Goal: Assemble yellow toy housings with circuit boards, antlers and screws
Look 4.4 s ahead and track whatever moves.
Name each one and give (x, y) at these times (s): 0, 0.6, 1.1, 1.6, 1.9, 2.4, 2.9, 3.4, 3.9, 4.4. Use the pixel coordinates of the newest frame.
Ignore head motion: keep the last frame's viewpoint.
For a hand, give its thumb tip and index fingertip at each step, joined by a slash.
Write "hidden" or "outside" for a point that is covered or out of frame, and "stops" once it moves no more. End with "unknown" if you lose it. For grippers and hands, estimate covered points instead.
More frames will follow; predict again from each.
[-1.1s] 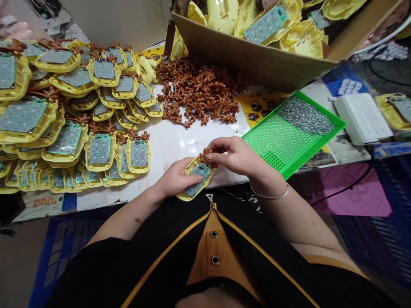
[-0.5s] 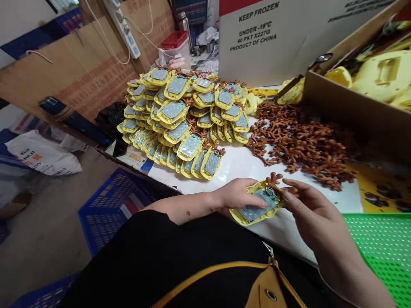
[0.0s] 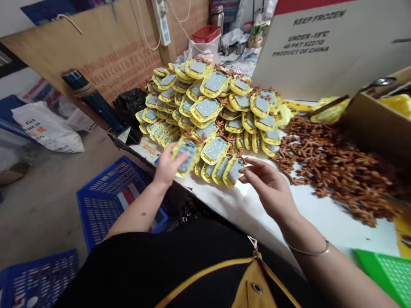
yellow toy housing with circuit board and antlers: (186, 157) (158, 130) (157, 131) (156, 132) (157, 129) (153, 125) (150, 123) (150, 121) stops
left hand: (190, 153)/(183, 145) (159, 126)/(157, 127) unknown
right hand: (243, 170)/(243, 160) (217, 185)/(225, 156) (213, 186)/(215, 155) (216, 191)/(213, 159) (208, 182)/(206, 158) (201, 175)/(197, 155) (198, 177)/(195, 153) (195, 174)/(192, 152) unknown

